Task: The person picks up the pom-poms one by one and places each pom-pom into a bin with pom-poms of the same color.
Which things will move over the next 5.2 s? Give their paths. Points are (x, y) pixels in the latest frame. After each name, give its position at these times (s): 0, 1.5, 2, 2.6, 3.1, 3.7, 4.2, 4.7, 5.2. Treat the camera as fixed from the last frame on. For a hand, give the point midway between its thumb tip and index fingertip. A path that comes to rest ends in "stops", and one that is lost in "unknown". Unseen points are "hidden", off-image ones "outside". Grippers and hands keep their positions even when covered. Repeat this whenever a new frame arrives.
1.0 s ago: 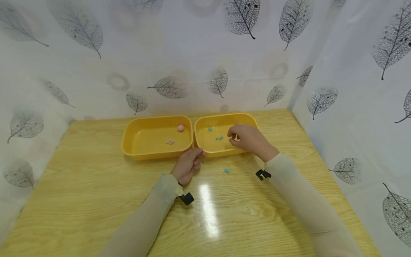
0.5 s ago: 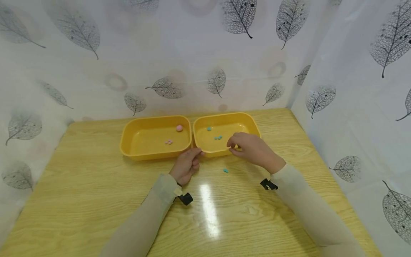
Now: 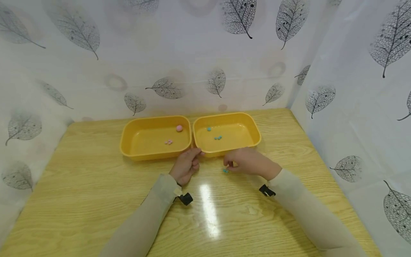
small blue pom-pom: (227, 172) (226, 169) (227, 168) (226, 143) (223, 133) hidden hidden (218, 141) (218, 141)
right hand: (226, 169) (226, 171) (226, 171) (227, 145) (223, 134) (219, 140) (219, 140) (225, 140) (227, 142)

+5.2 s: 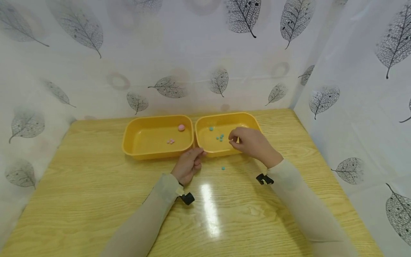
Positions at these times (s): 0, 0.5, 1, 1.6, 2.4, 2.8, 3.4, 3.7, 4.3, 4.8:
small blue pom-pom: (223, 168) (223, 168) (223, 168) (223, 168) (222, 168) (222, 160) (222, 146) (227, 142) (229, 137) (230, 134)
right hand: (230, 142) (230, 142) (229, 145) (225, 162) (225, 169) (224, 171) (225, 149) (228, 143) (230, 139) (231, 135)

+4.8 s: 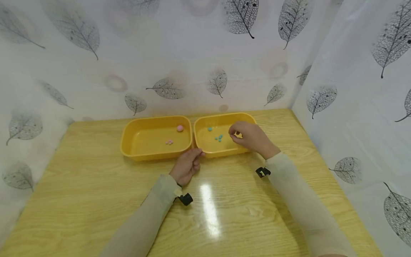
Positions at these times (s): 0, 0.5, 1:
small blue pom-pom: (229, 134) (222, 138) (222, 138)

